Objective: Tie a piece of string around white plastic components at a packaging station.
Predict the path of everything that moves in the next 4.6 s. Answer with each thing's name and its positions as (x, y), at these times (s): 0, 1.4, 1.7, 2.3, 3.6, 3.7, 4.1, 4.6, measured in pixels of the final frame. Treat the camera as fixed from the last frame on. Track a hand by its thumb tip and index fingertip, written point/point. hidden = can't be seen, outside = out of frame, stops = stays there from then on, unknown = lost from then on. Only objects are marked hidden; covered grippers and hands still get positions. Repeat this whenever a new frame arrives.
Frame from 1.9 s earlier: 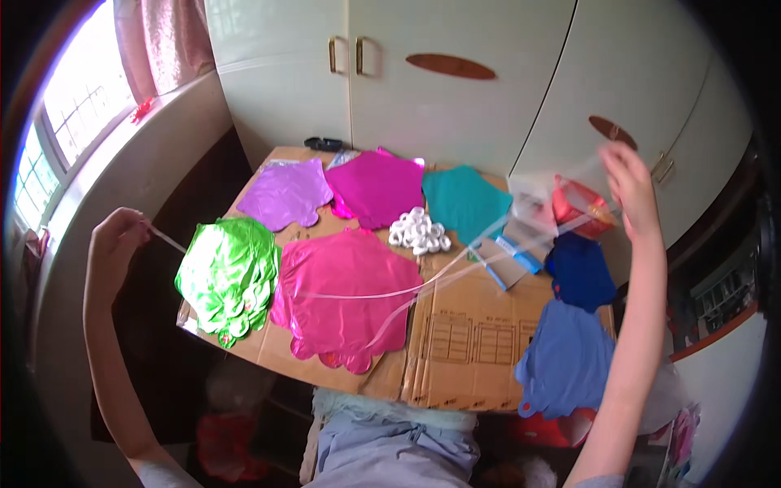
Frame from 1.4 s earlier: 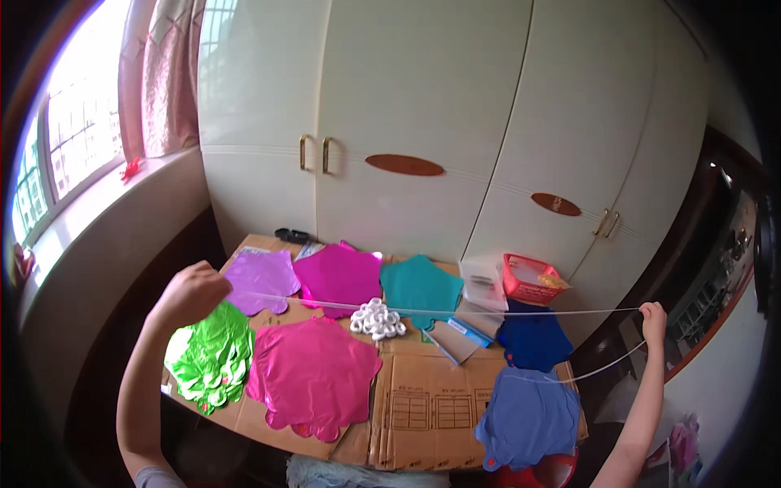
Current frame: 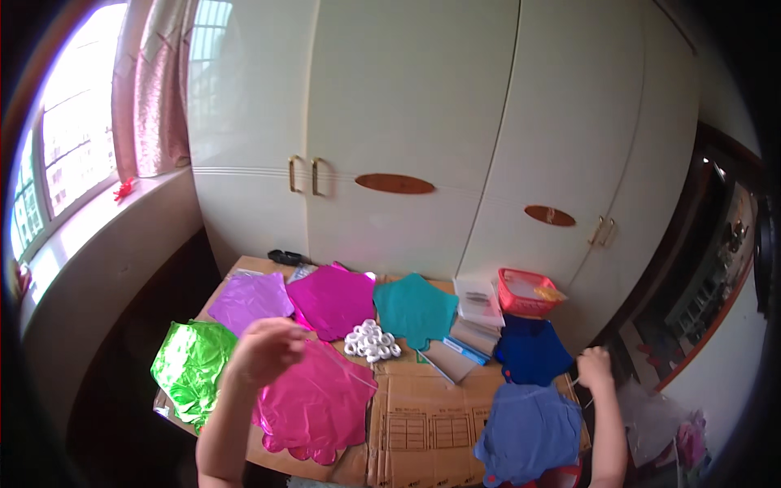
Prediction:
white string: (360, 379) (405, 359) (402, 354) (402, 352) (390, 348) (396, 367) (389, 367) (393, 346)
left hand: (283, 329)/(291, 336) (390, 341)/(404, 338) (392, 356)/(404, 355) (384, 350)/(392, 347) (375, 351)/(388, 345) (380, 364)/(392, 361) (379, 358)/(390, 359) (381, 349)/(390, 347)
right hand: (581, 367)/(577, 359) (398, 347)/(394, 347) (404, 347)/(401, 344) (407, 352)/(404, 348) (400, 360)/(399, 361) (407, 361)/(406, 361) (399, 356)/(400, 352) (398, 363)/(397, 362)

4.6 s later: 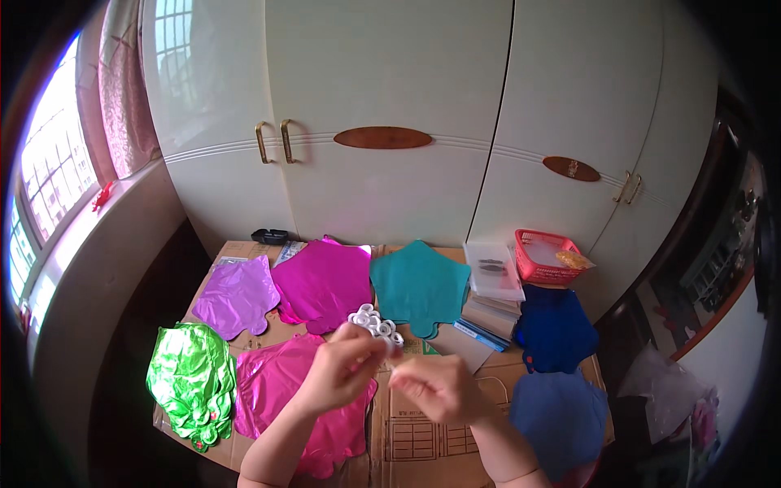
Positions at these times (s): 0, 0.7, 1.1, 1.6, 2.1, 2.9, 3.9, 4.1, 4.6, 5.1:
white string: (390, 355) (389, 375) (380, 343) (386, 343) (391, 362) (388, 365) (396, 342) stops
left hand: (375, 360)/(387, 356) (382, 374)/(393, 368) (377, 355)/(389, 350) (381, 358)/(394, 343) (391, 374)/(396, 368) (383, 372)/(392, 372) (315, 312)/(306, 307) (309, 311)/(299, 306) (308, 325)/(299, 319) outside
right hand: (396, 379)/(396, 376) (399, 366)/(399, 359) (393, 374)/(395, 368) (392, 365)/(396, 361) (399, 362)/(405, 357) (394, 373)/(389, 355) (398, 334)/(402, 336) (394, 331)/(397, 331) (404, 325)/(405, 320) outside

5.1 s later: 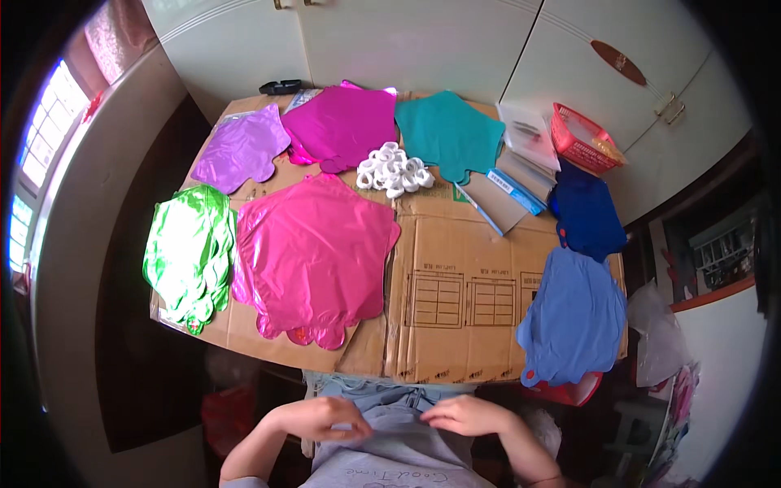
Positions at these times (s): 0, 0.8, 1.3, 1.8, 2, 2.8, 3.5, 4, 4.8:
white string: hidden hidden hidden (299, 411) (262, 401) (327, 427) (317, 404) (328, 416) (289, 409)
left hand: (355, 435)/(366, 428) (384, 379)/(384, 364) (377, 386)/(379, 375) (208, 354)/(216, 355) (156, 344)/(162, 340) (308, 446)/(309, 444) (280, 403)/(280, 405) (305, 408)/(305, 402) (274, 413)/(276, 411)
right hand: (434, 423)/(426, 417) (402, 377)/(406, 365) (402, 389)/(404, 380) (412, 448)/(408, 441) (424, 431)/(422, 429) (343, 443)/(330, 434) (360, 409)/(363, 408) (356, 430)/(355, 424) (305, 412)/(303, 411)

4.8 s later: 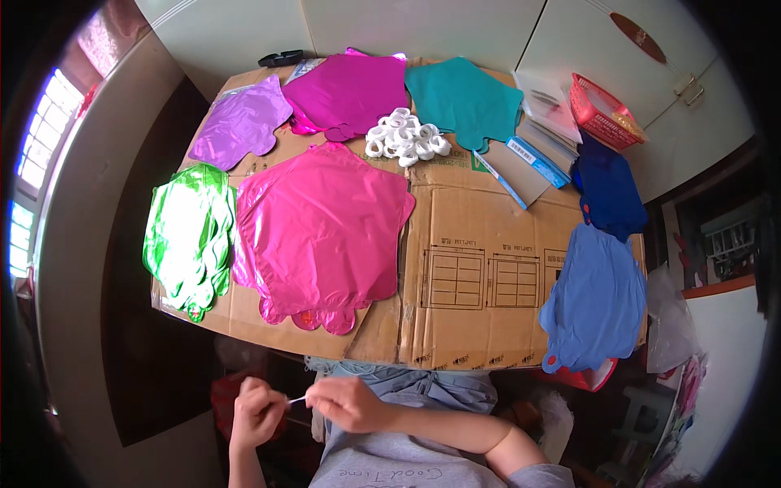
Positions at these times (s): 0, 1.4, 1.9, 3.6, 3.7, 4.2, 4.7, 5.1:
white string: (295, 400) (273, 376) (239, 366) (123, 339) (122, 386) (375, 384) (397, 344) (372, 353)
left hand: (280, 404)/(282, 402) (266, 383)/(270, 381) (168, 376)/(172, 368) unknown
right hand: (313, 403)/(311, 402) (294, 394)/(296, 392) (313, 365)/(310, 359) unknown

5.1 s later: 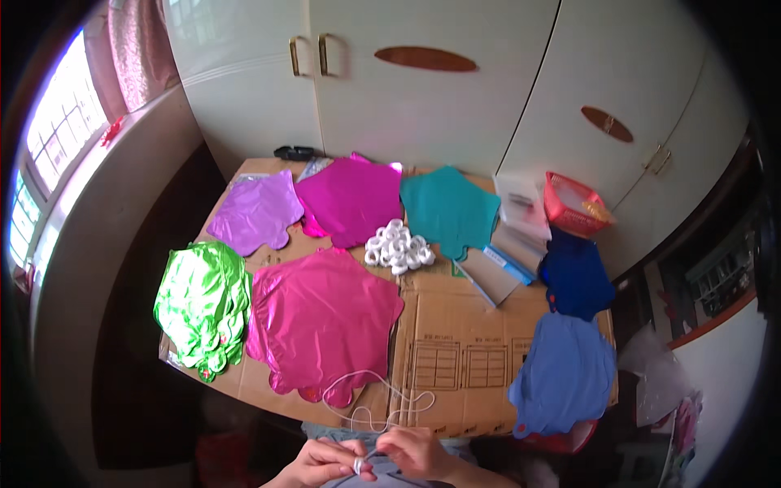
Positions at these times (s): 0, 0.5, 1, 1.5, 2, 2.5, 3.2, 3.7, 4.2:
white string: (370, 421) (374, 431) (356, 447) (347, 487) (347, 457) (343, 455) (358, 471) (349, 456) (348, 455)
left hand: (352, 467)/(366, 463) (343, 473)/(351, 469) (342, 466)/(352, 461) (333, 480)/(347, 481) (339, 473)/(349, 464) (343, 471)/(353, 464) (341, 475)/(352, 469) (339, 472)/(352, 467) (348, 467)/(360, 461)
right hand: (379, 456)/(382, 450) (362, 483)/(361, 482) (360, 465)/(360, 463) (356, 480)/(359, 476) (356, 482)/(355, 478) (360, 476)/(357, 471) (366, 471)/(367, 467) (360, 483)/(362, 480) (361, 471)/(363, 467)

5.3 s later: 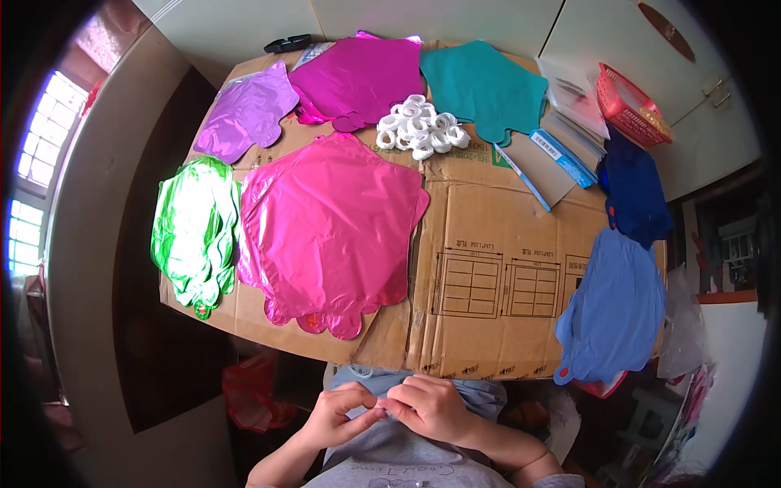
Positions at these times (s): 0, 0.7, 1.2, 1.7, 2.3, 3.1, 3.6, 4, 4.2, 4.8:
white string: (379, 404) (388, 399) (395, 395) (389, 264) (459, 133) (442, 136) hidden hidden hidden hidden
left hand: (378, 413)/(380, 408) (381, 407)/(392, 406) (394, 403)/(384, 380) (329, 284)/(321, 257) outside outside unknown
right hand: (384, 403)/(393, 401) (401, 411)/(390, 393) (410, 401)/(410, 393) (397, 246)/(399, 243) (454, 131)/(460, 130) (479, 151)/(470, 146) unknown

